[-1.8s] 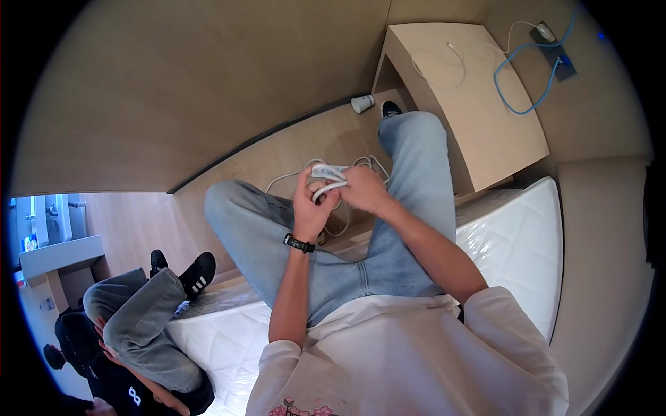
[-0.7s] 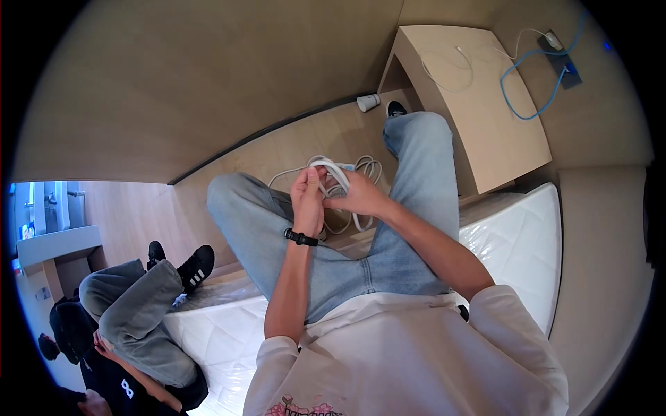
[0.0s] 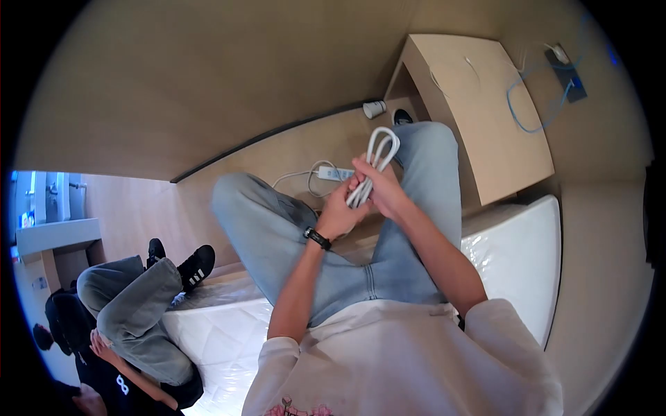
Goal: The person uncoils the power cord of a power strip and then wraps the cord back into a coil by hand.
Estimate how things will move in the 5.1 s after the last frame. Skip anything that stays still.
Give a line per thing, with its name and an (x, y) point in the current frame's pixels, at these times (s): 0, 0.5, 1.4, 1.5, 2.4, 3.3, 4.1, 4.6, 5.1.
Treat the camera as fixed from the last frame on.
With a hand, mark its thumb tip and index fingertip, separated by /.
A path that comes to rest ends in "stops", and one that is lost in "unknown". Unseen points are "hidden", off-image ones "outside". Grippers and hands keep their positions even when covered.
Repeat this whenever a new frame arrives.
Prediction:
white power strip cord: (373, 166) (344, 166) (332, 187) (330, 189) (347, 172) (346, 183) (348, 174) (373, 165) (335, 163)
left hand: (369, 206)/(364, 189) (343, 196)/(340, 191) (323, 190)/(325, 182) (307, 183)/(315, 177) (325, 189)/(322, 184) (333, 189)/(327, 180) (350, 192)/(342, 188) (373, 207)/(358, 185) (345, 200)/(344, 198)
right hand: (359, 159)/(362, 171) (361, 175)/(354, 143) (337, 197)/(330, 182) (337, 198)/(331, 184) (345, 180)/(343, 169) (334, 196)/(333, 176) (344, 184)/(349, 175) (356, 154)/(360, 161) (374, 157)/(378, 120)

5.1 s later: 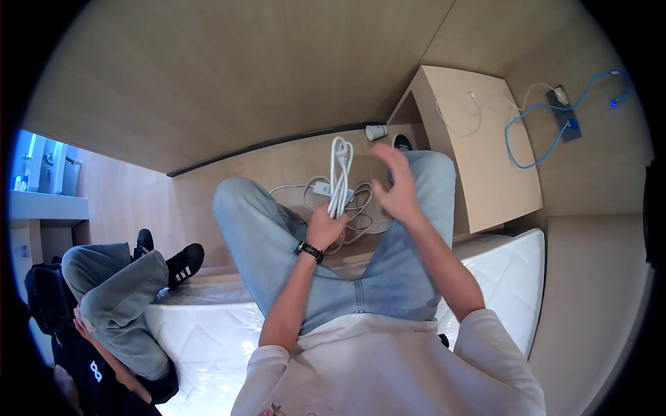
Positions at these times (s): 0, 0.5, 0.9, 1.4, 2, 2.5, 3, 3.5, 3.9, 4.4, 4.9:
white power strip cord: (339, 180) (346, 193) (350, 188) (339, 200) (304, 190) (251, 196) (279, 200) (347, 210) (372, 182) (294, 194) (250, 189)
left hand: (345, 216)/(344, 214) (346, 209)/(340, 199) (341, 191)/(337, 172) (367, 205)/(358, 195) (328, 183)/(326, 191) (236, 172)/(237, 193) (256, 177)/(257, 193) (326, 193)/(344, 191) (344, 209)/(330, 208) (318, 191)/(314, 200) (277, 181)/(272, 198)
right hand: (378, 179)/(387, 144) (356, 205)/(354, 193) (343, 196)/(340, 192) (339, 216)/(334, 194) (329, 234)/(332, 215) (330, 217)/(336, 217) (329, 217)/(321, 197) (335, 224)/(336, 196) (357, 187)/(361, 175) (334, 233)/(325, 205) (337, 219)/(338, 217)

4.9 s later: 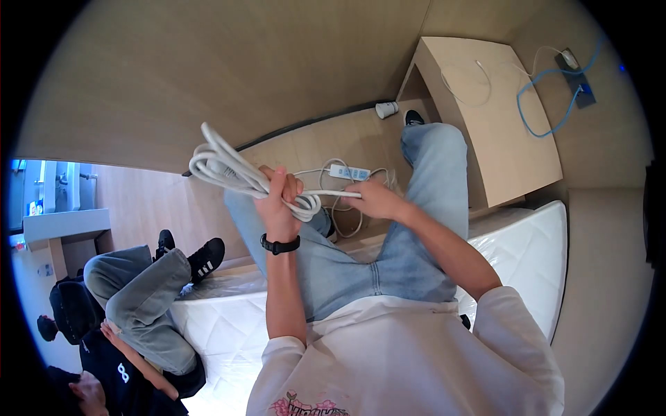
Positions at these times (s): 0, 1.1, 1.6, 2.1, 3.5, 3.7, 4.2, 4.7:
white power strip cord: (255, 179) (356, 215) (365, 204) (354, 186) (359, 185) (356, 183) (318, 184) (307, 179)
left hand: (277, 168)/(274, 185) (372, 223)/(373, 211) (370, 227)/(374, 212) (365, 202)/(361, 193) (368, 201)/(354, 172) (362, 196)/(354, 177) (335, 176)/(331, 177) (325, 173)/(320, 175)
right hand: (347, 200)/(349, 199) (366, 176)/(361, 172) (373, 171)/(365, 164) (386, 143)/(367, 127) (350, 188)/(350, 168) (344, 189)/(345, 169) (343, 210)/(335, 167) (329, 225)/(328, 190)

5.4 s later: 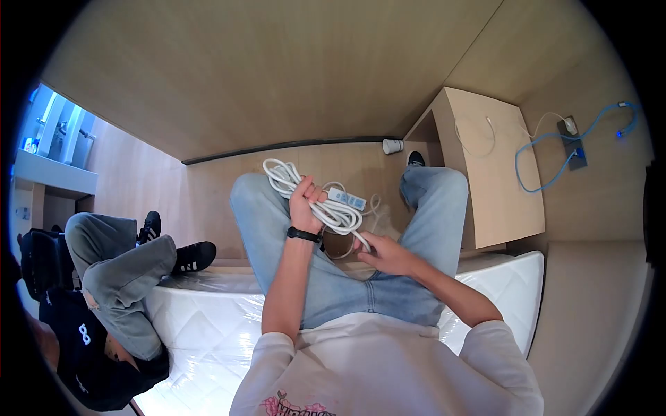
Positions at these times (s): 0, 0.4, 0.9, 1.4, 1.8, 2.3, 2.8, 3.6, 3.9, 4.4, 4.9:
white power strip cord: (313, 201) (335, 207) (355, 230) (361, 222) (362, 217) (362, 207) (367, 204) (351, 199) (353, 203) (309, 193) (383, 247)
left hand: (310, 176)/(305, 183) (339, 194)/(337, 202) (369, 208)/(373, 219) (370, 223)/(377, 214) (366, 225)/(368, 216) (365, 221)/(366, 194) (365, 225)/(367, 195) (362, 214)/(361, 196) (370, 210)/(368, 204) (308, 174)/(308, 178) (375, 227)/(376, 222)
right hand: (361, 256)/(355, 246) (368, 259)/(358, 256) (375, 192)/(367, 187) (377, 186)/(371, 182) (389, 193)/(388, 185) (382, 180)/(379, 170) (354, 216)/(374, 185) (367, 172)/(361, 160) (367, 189)/(361, 179) (347, 234)/(340, 230) (370, 215)/(351, 213)

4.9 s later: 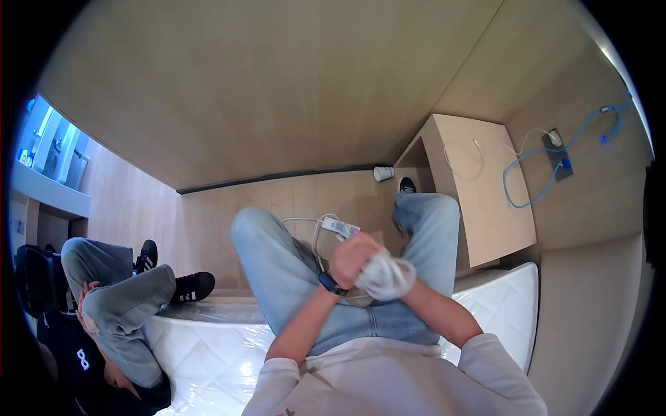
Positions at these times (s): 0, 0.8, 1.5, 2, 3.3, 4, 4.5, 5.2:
white power strip cord: (383, 275) (400, 232) (328, 227) (308, 224) (360, 252) (366, 246) (324, 220) (295, 219)
left hand: (375, 256)/(376, 252) (369, 244)/(360, 212) (344, 229)/(343, 227) (311, 209)/(310, 214) (370, 238)/(369, 250) (371, 260)/(376, 249) (336, 221)/(331, 206) (309, 206)/(302, 206)
right hand: (368, 244)/(351, 243) (390, 215)/(404, 179) (357, 256)/(350, 246) (374, 249)/(365, 254) (398, 190)/(393, 186) (379, 197)/(375, 194) (356, 242)/(353, 240) (366, 281)/(361, 273)

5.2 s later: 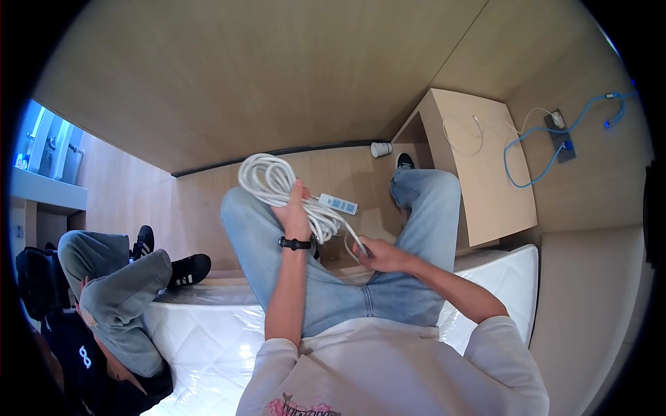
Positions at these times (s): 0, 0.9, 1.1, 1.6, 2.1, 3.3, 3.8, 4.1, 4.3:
white power strip cord: (287, 196) (293, 189) (331, 203) (346, 230) (392, 237) (331, 206) (313, 200) (291, 192) (327, 196)
left hand: (300, 182)/(294, 182) (300, 178)/(291, 172) (342, 195)/(338, 196) (364, 224)/(362, 204) (400, 271)/(407, 232) (346, 222)/(342, 192) (319, 202)/(315, 180) (296, 195)/(276, 182) (330, 220)/(300, 192)
right hand: (362, 259)/(357, 250) (379, 245)/(373, 241) (378, 207)/(371, 204) (362, 180)/(359, 175) (410, 230)/(412, 232) (367, 224)/(356, 231) (359, 233)/(351, 247) (343, 257)/(334, 241) (341, 263)/(333, 244)

